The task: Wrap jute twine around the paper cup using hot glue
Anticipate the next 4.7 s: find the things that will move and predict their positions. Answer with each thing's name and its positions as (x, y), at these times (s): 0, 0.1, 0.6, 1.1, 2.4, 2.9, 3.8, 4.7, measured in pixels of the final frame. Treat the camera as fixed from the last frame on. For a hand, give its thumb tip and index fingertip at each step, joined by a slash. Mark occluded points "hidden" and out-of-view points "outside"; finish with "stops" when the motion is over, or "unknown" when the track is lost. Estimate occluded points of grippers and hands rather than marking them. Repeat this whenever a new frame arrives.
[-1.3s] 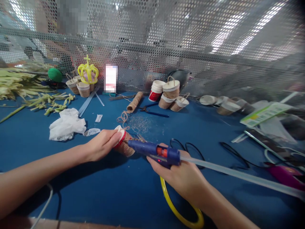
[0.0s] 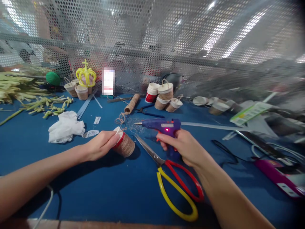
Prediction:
twine-wrapped red paper cup: (123, 142) (123, 142) (123, 143) (123, 143) (126, 154) (127, 155) (128, 157) (121, 134)
blue hot glue gun: (164, 128) (168, 122) (161, 126) (163, 127) stops
loose jute twine strand: (121, 120) (121, 120) (121, 120) (120, 120) (136, 122) (133, 125) (131, 124) (128, 121)
left hand: (132, 136)/(128, 147) (132, 136)/(128, 146) (136, 143)/(136, 149) (133, 160)/(138, 148) (136, 169)/(142, 154) (136, 171)/(142, 157) (137, 173)/(141, 162) (137, 146)/(136, 133)
right hand: (168, 135)/(172, 143) (173, 127)/(175, 134) (172, 126)/(176, 130) (135, 126)/(135, 136) (158, 121)/(158, 127) (151, 124)/(153, 131) (142, 134)/(145, 141) (139, 139)/(139, 135)

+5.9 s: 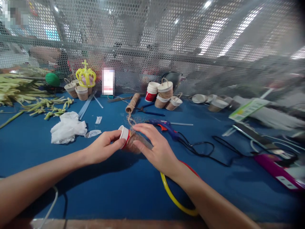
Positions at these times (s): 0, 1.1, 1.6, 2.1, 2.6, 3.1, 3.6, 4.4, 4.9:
twine-wrapped red paper cup: (130, 140) (132, 152) (130, 158) (124, 142) stops
blue hot glue gun: (164, 126) (164, 126) (164, 126) (164, 126) (164, 125) (171, 129) (159, 147) (157, 149) (155, 151)
left hand: (139, 139)/(144, 144) (141, 145)/(143, 152) (142, 144)/(138, 156) (136, 134)/(134, 147) (135, 137)/(132, 148) (135, 133)/(134, 144) stops
right hand: (147, 142)/(144, 130) (150, 136)/(142, 133) (148, 141)/(138, 135) (187, 115)/(185, 115) (175, 130)/(181, 135) (170, 137)/(168, 141) (160, 153)/(162, 159) (160, 155)/(162, 159) (158, 156)/(163, 161)

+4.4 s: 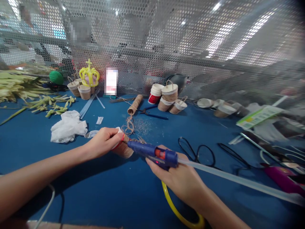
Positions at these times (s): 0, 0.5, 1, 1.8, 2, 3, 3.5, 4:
blue hot glue gun: (158, 155) (156, 157) (159, 154) (158, 156) (154, 158) (159, 147) (155, 158) (160, 146)
right hand: (160, 160)/(162, 165) (159, 161)/(163, 166) (161, 157)/(159, 160) (161, 157)/(159, 160) (160, 163)/(158, 167) (163, 152)/(159, 156) (159, 162)/(157, 166) (162, 152)/(163, 158)

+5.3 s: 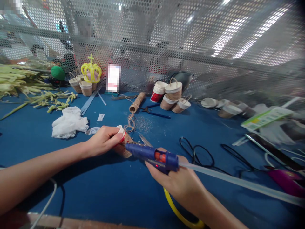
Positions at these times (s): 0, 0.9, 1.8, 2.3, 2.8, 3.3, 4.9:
twine-wrapped red paper cup: (123, 142) (124, 143) (124, 142) (129, 149) (128, 153) (129, 160) (123, 138)
blue hot glue gun: (157, 158) (159, 140) (162, 124) (164, 129) stops
loose jute twine strand: (131, 123) (131, 123) (131, 123) (131, 123) (135, 126) (133, 128) (127, 119)
left hand: (136, 135)/(141, 144) (135, 135)/(132, 146) (135, 135)/(131, 145) (137, 148)/(135, 158) (140, 136)/(137, 150) (141, 141)/(136, 156) (134, 124)/(135, 136)
right hand: (160, 161)/(161, 166) (159, 148)/(166, 157) (173, 126)/(179, 134) (149, 125)/(138, 141) (158, 127)/(158, 133) (154, 129)/(153, 134) (152, 130)/(143, 139)

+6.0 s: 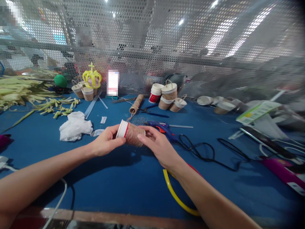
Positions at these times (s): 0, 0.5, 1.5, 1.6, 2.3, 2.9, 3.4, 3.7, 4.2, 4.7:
twine-wrapped red paper cup: (131, 134) (128, 136) (126, 136) (126, 138) (126, 138) (124, 138) (124, 139) (125, 139) stops
blue hot glue gun: (163, 128) (163, 128) (163, 128) (165, 129) (169, 122) (156, 148) (154, 150) (156, 147) (158, 148) (160, 143)
left hand: (139, 141)/(146, 134) (137, 126)/(143, 129) (138, 132)/(138, 139) (138, 133)/(138, 141) (137, 130)/(137, 139) (136, 128)/(134, 136) (137, 128)/(135, 136) (137, 129)/(138, 137) (137, 130)/(139, 138) (138, 131)/(139, 139)
right hand: (149, 135)/(148, 129) (147, 147)/(146, 132) (184, 117)/(185, 121) (179, 126)/(186, 131) (171, 131)/(167, 133) (159, 152)/(159, 153) (159, 153)/(159, 154) (159, 151)/(161, 153) (160, 150)/(162, 153) (162, 147)/(160, 153)

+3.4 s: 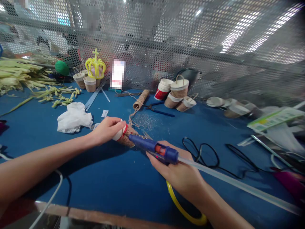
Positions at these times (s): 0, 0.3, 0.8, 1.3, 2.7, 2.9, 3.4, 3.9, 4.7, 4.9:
blue hot glue gun: (157, 151) (159, 147) (161, 148) (164, 144) (164, 144) (163, 140) (165, 142) (165, 141) (164, 146) (161, 151)
left hand: (139, 124)/(136, 132) (139, 125)/(139, 133) (140, 127)/(141, 135) stops
right hand: (161, 153)/(162, 154) (162, 152)/(164, 154) (163, 150)/(165, 154) (166, 147)/(163, 153) (167, 148)/(164, 153) (169, 149)/(162, 149) (167, 147)/(164, 150) (167, 147)/(165, 152) (167, 150)/(164, 154) (165, 153)/(166, 158)

